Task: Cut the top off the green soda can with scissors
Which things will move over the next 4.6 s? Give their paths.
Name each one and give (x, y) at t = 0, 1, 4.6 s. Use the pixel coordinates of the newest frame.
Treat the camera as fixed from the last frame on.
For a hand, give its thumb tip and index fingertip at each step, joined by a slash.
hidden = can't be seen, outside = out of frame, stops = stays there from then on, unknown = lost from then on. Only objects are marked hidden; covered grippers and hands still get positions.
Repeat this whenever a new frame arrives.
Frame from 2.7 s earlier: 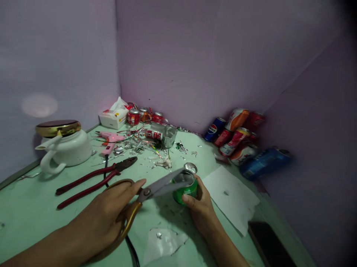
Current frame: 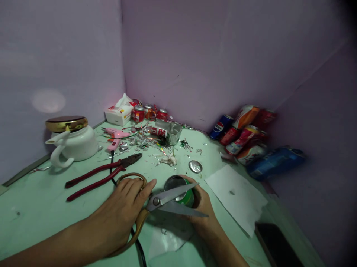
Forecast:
green soda can: (180, 192) (186, 185) (195, 181)
gold-handled scissors: (152, 204) (143, 184) (145, 193)
left hand: (136, 206)/(156, 183) (135, 190)/(145, 173) (130, 199)/(148, 178)
right hand: (173, 212)/(176, 179) (177, 198)/(189, 175) (185, 192)/(196, 168)

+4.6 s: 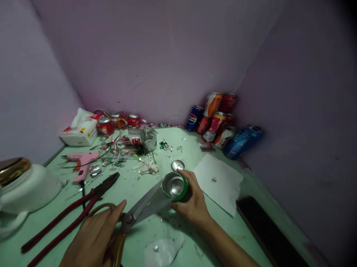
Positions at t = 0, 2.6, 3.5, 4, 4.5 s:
green soda can: (176, 187) (176, 192) (175, 195) (174, 197) (170, 208)
right hand: (169, 201)/(176, 173) (164, 199)/(177, 179) (164, 201)/(177, 180) (163, 205)/(175, 182) (162, 219)/(168, 191)

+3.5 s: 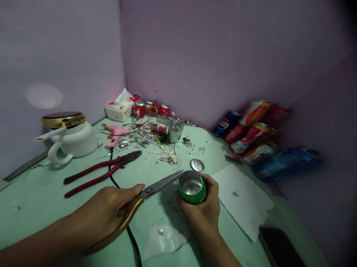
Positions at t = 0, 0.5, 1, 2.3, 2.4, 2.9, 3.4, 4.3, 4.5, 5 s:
green soda can: (192, 188) (190, 189) (185, 198) (178, 212) (178, 213) (183, 222) (183, 214) (179, 197) (174, 204) (176, 209)
gold-handled scissors: (144, 194) (143, 194) (141, 195) (143, 203) (143, 204) (145, 210) (147, 204) (144, 192) (143, 194) (144, 200)
right hand: (180, 189)/(197, 175) (178, 192)/(194, 176) (173, 205)/(186, 181) (165, 224)/(179, 191) (165, 226)/(179, 192) (167, 232)/(185, 197) (173, 222)/(185, 197) (167, 214)/(177, 178) (162, 221)/(173, 184) (170, 216)/(178, 185)

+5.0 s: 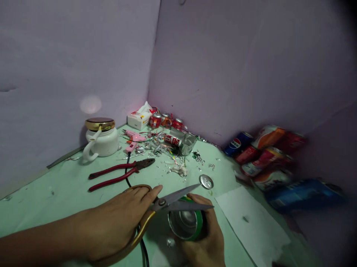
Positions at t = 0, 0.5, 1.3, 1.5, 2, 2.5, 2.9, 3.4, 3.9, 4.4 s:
green soda can: (186, 220) (188, 225) (193, 209) (194, 209) (195, 208) (189, 211) stops
gold-handled scissors: (157, 205) (158, 211) (162, 204) (164, 208) (159, 199) (161, 205) (160, 207) (161, 208) (162, 200) (160, 202)
left hand: (140, 220)/(163, 189) (141, 229)/(166, 195) (152, 207)/(168, 190) (150, 209)/(169, 191) (149, 201)/(165, 182) (152, 208)/(168, 190) (149, 207)/(166, 192) (150, 209)/(165, 195) (150, 200)/(166, 184) (149, 202)/(166, 182)
right hand: (180, 226)/(190, 197) (181, 229)/(192, 205) (210, 203)/(197, 204) (205, 216)/(190, 198) (205, 204)/(192, 199) (198, 216)/(187, 199) (199, 218)/(186, 194) (199, 212)/(186, 197) (198, 207)/(188, 195) (196, 217)/(187, 191)

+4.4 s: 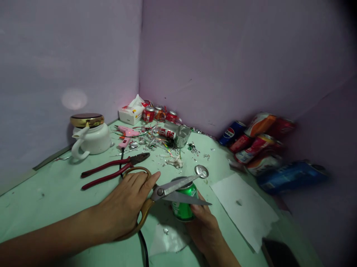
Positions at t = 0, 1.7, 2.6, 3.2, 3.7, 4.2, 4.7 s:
green soda can: (184, 200) (184, 201) (190, 193) (187, 196) (185, 197) (193, 191) (195, 190)
gold-handled scissors: (156, 194) (156, 200) (144, 171) (156, 201) (156, 202) (143, 170) (143, 174)
left hand: (144, 196)/(160, 174) (146, 202)/(163, 180) (136, 177)/(146, 158) (143, 199)/(162, 180) (144, 204)/(161, 182) (139, 182)/(147, 165) (139, 185)/(144, 171)
right hand: (190, 205)/(182, 182) (189, 213)/(183, 186) (189, 211)/(194, 179) (194, 212)/(187, 180) (192, 217)/(185, 181) (183, 202)/(195, 176) (186, 196)/(199, 179)

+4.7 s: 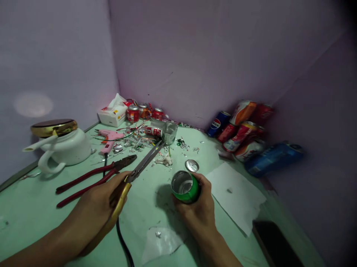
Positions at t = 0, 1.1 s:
left hand: (125, 192)/(130, 176) (123, 193)/(133, 185)
right hand: (176, 194)/(188, 175) (171, 209)/(183, 174)

